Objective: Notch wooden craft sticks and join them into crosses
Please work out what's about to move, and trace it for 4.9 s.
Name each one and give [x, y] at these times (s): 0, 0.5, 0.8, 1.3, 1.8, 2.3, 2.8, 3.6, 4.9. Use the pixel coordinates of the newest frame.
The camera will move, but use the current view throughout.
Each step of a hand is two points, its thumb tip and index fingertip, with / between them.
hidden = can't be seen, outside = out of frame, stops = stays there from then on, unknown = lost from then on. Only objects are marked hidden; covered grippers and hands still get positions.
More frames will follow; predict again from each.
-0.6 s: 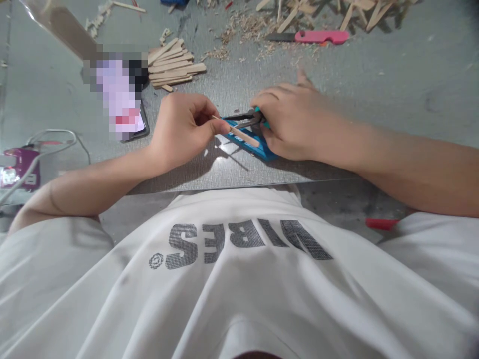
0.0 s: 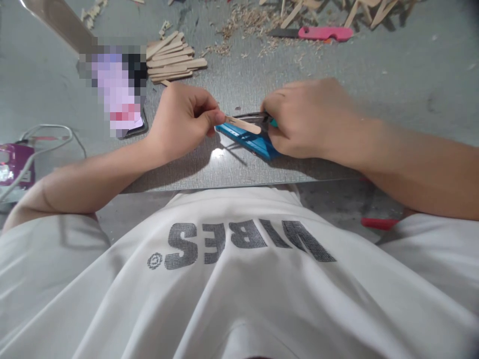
notched wooden craft stick: [242, 124] [248, 127] [250, 122] [254, 136] [256, 124] [251, 110] [252, 107] [249, 98] [256, 138]
teal-handled pliers: [266, 119] [273, 123] [277, 117] [277, 124] [283, 109] [278, 109] [278, 110] [277, 106] [261, 132]
left hand: [231, 116]/[213, 128] [240, 123]/[216, 130] [242, 119]/[215, 131] [258, 134]/[226, 144] [241, 132]/[218, 152] [244, 114]/[221, 142] [239, 118]/[225, 145] [227, 111]/[226, 136] [227, 147]/[219, 161]
right hand: [268, 128]/[263, 126] [269, 134]/[273, 130] [264, 133]/[273, 126] [263, 136]/[266, 131] [268, 112]/[280, 103] [262, 116]/[263, 107] [263, 117]/[263, 104] [265, 115]/[264, 103] [251, 133]/[249, 131]

